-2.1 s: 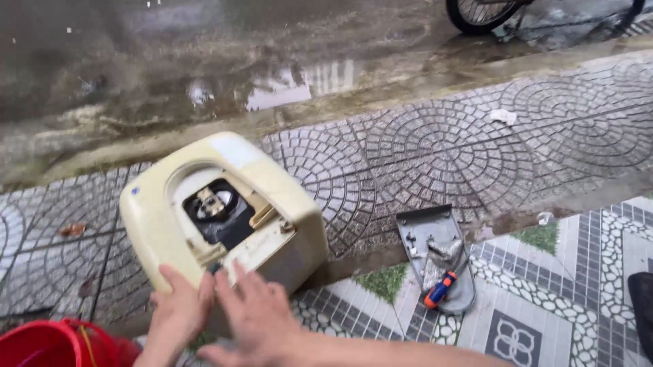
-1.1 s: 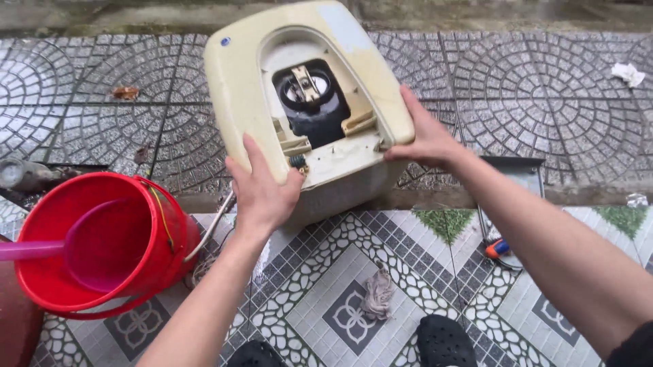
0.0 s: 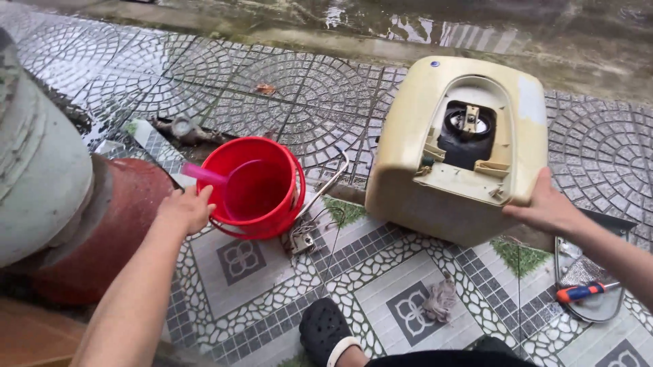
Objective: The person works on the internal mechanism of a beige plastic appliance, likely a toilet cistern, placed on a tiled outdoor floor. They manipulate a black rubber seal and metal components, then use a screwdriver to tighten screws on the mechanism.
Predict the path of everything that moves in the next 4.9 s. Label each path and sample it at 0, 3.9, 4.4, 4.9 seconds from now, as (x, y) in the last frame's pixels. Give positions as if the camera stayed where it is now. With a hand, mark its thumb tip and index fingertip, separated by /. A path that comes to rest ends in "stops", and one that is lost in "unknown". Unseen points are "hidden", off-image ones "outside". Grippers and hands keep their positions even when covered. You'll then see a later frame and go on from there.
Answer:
right hand: (503, 209)/(535, 176) (501, 138)/(532, 116) (508, 138)/(532, 119) (511, 134)/(536, 121)

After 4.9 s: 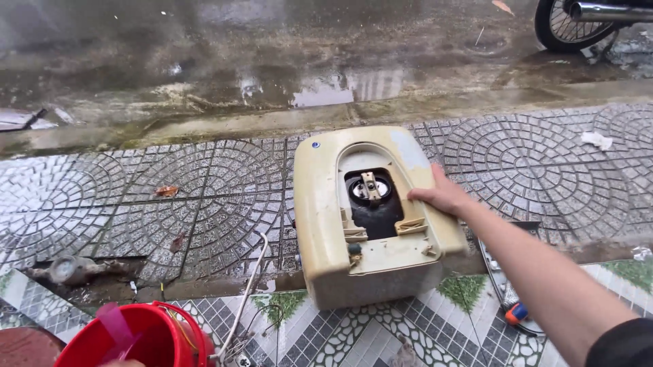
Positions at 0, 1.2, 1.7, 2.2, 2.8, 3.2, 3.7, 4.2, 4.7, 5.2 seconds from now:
beige water heater tank: (373, 216) (399, 253) (388, 246) (381, 248) (386, 246) (375, 241) (374, 251) (376, 248) (380, 261) (380, 265)
silver wrench: hidden hidden (309, 220) (324, 195) (327, 192) (317, 202) (321, 203) (306, 203) (316, 218) (310, 226)
left hand: (101, 354)/(99, 364) (360, 250)/(312, 252) (355, 250)/(302, 230) (345, 215)/(321, 192) (346, 216)/(325, 194) (337, 218)/(314, 206) (335, 225)/(316, 210) (338, 217)/(295, 215) (344, 233)/(297, 220) (342, 237)/(291, 236)
right hand: (401, 197)/(420, 174) (425, 242)/(467, 204) (414, 239)/(433, 191) (421, 256)/(391, 220) (410, 233)/(391, 221) (366, 218)/(380, 210) (367, 218)/(369, 215) (398, 223)/(411, 180) (411, 247)/(426, 194) (370, 238)/(371, 231)

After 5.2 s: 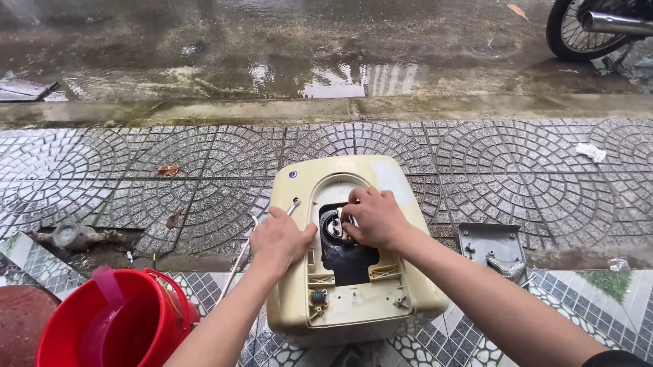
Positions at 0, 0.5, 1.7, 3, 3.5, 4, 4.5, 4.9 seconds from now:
silver wrench: (291, 209) (295, 205) (305, 203) (371, 216) (373, 219) (367, 210) (348, 193) (352, 197)
left hand: (318, 221)/(273, 217) (320, 215)/(275, 215) (323, 215)/(284, 204) (355, 223)/(355, 216) (354, 224)/(359, 213) (351, 213)/(356, 202) (349, 208)/(338, 206) (349, 205)/(340, 211)
right hand: (346, 224)/(349, 218) (344, 222)/(349, 214) (370, 223)/(383, 193) (367, 238)/(368, 232) (366, 239)/(368, 232) (367, 232)/(368, 225) (357, 225)/(359, 220) (356, 225)/(358, 221)

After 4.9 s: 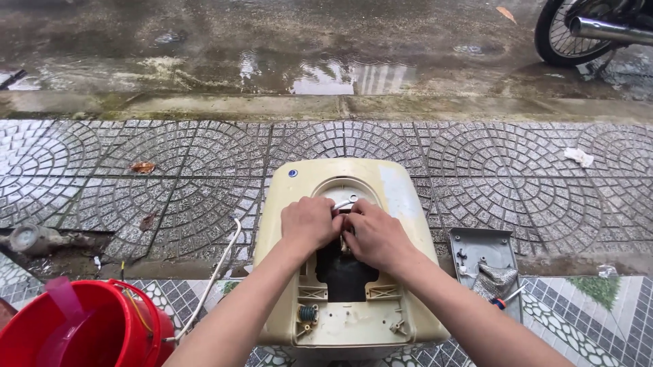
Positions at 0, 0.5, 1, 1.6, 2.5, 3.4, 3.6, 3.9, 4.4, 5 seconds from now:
silver wrench: (343, 204) (339, 199) (324, 183) (333, 193) (356, 208) (350, 204) (343, 206) (349, 211) (340, 205) (354, 211)
left hand: (339, 213)/(330, 219) (337, 208)/(331, 217) (332, 176)/(328, 196) (336, 199)/(331, 193) (354, 220)/(355, 205) (355, 219)/(347, 210) (356, 222)/(347, 211) (351, 226)/(348, 214) (350, 220)/(344, 209) (353, 226)/(349, 217)
right hand: (347, 235)/(349, 230) (348, 234)/(350, 230) (347, 233)/(347, 231) (348, 261)/(348, 228) (344, 257)/(354, 217) (344, 256)/(361, 246) stops

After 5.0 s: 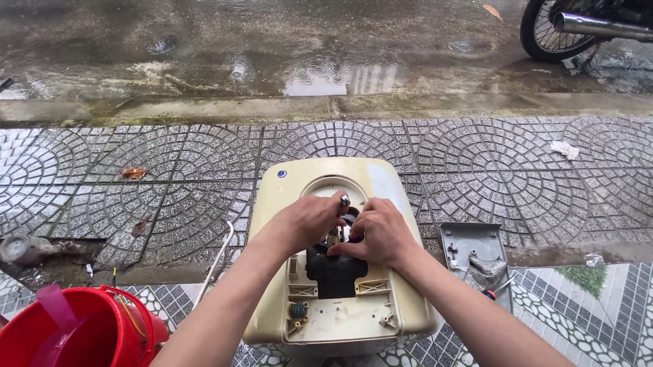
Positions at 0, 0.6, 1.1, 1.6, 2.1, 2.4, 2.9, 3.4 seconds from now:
silver wrench: (343, 207) (327, 203) (326, 204) (330, 205) (332, 208) (343, 211) (333, 213) (321, 206)
right hand: (332, 249)/(353, 240) (329, 258)/(337, 231) (333, 242)/(341, 215) (334, 252)/(343, 222) (331, 247)/(351, 234) (331, 240)/(344, 217) (350, 216)/(359, 191) (348, 229)/(359, 190)

